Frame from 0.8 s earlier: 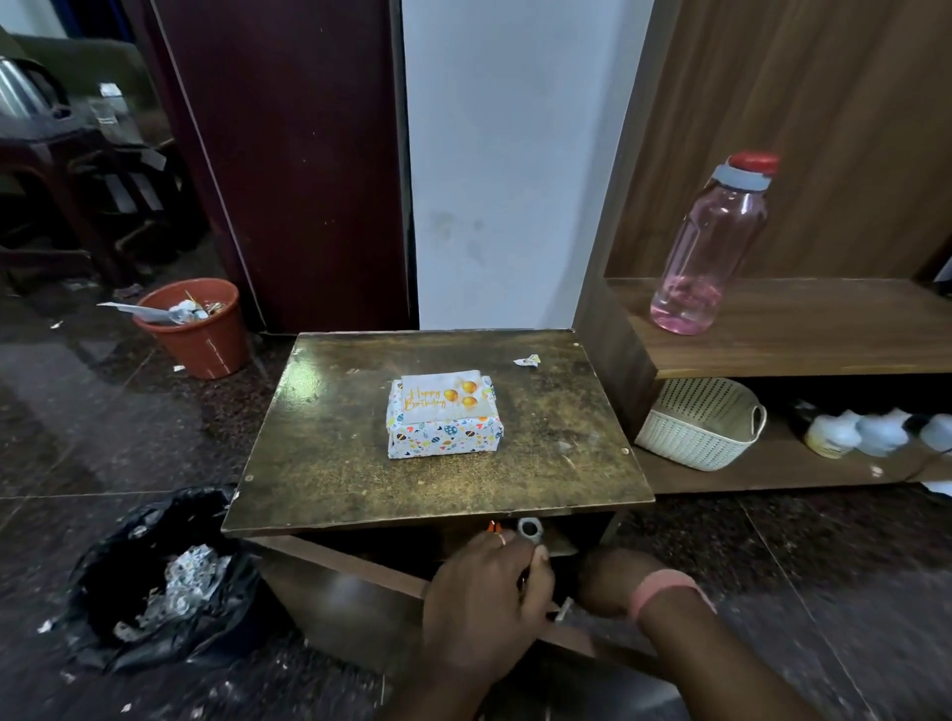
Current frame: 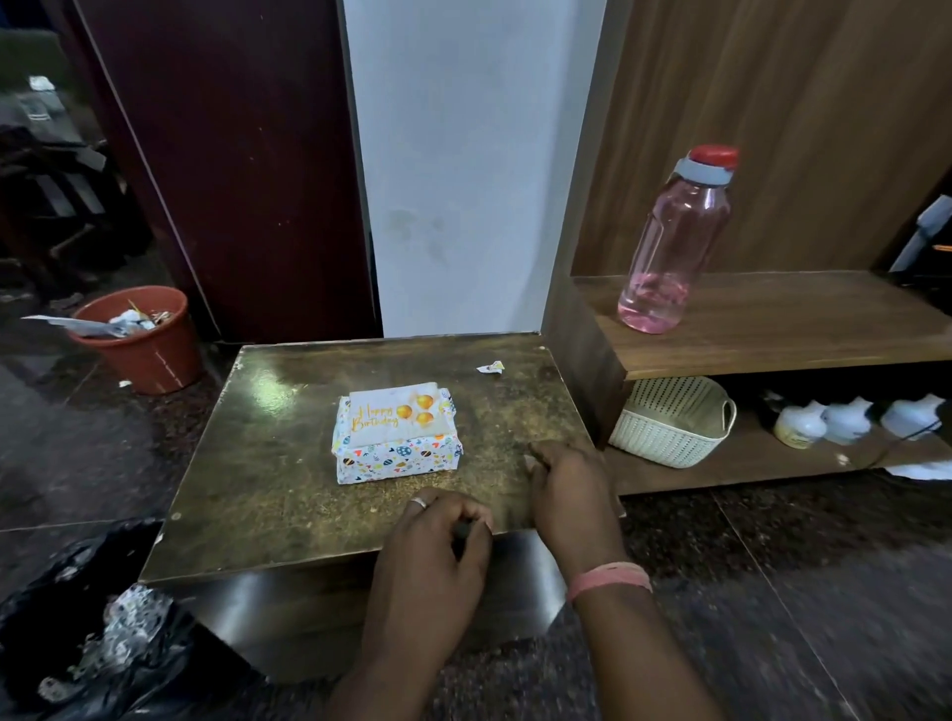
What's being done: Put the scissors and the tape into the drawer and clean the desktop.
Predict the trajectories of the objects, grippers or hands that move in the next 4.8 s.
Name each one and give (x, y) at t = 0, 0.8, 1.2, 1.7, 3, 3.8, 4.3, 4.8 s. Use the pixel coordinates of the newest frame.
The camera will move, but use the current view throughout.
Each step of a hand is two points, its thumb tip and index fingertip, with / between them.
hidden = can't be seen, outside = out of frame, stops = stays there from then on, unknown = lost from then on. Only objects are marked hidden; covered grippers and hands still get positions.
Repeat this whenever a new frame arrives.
wrapped birthday gift box: (396, 434) (396, 434) (396, 434) (396, 434) (396, 434) (457, 437) (428, 435) (428, 435)
small wrapping paper scrap: (491, 367) (491, 367) (491, 367) (491, 367) hidden hidden hidden (74, 516)
left hand: (481, 526)/(488, 530) (443, 499)/(452, 492) (461, 499)/(471, 500) (458, 497)/(468, 498) (293, 438)/(296, 421) (369, 478)/(391, 438) (294, 471)/(308, 448) (32, 543)/(82, 494)
right hand: (534, 465)/(529, 459) (506, 479)/(489, 476) (574, 447)/(568, 435) (565, 463)/(555, 470) (495, 383)/(477, 384) (505, 442)/(489, 403) (359, 454)/(325, 436) (99, 517)/(64, 522)

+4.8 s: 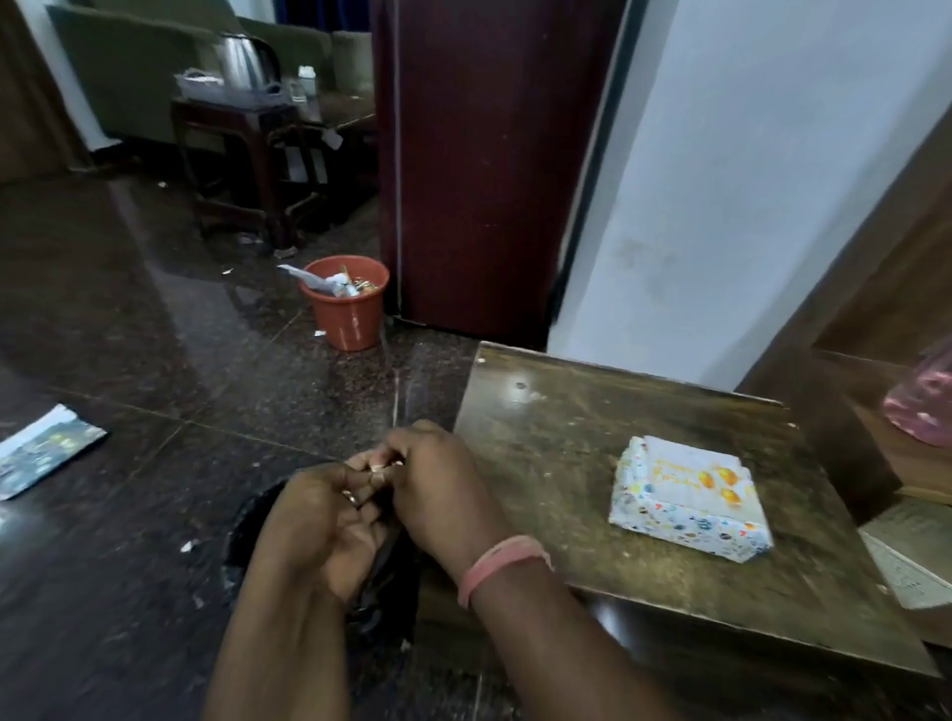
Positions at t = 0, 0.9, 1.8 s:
left hand: (374, 491)/(404, 456) (254, 540)/(261, 513) (592, 450)/(614, 448)
right hand: (401, 478)/(377, 474) (330, 510)/(318, 514) (700, 451)/(699, 431)

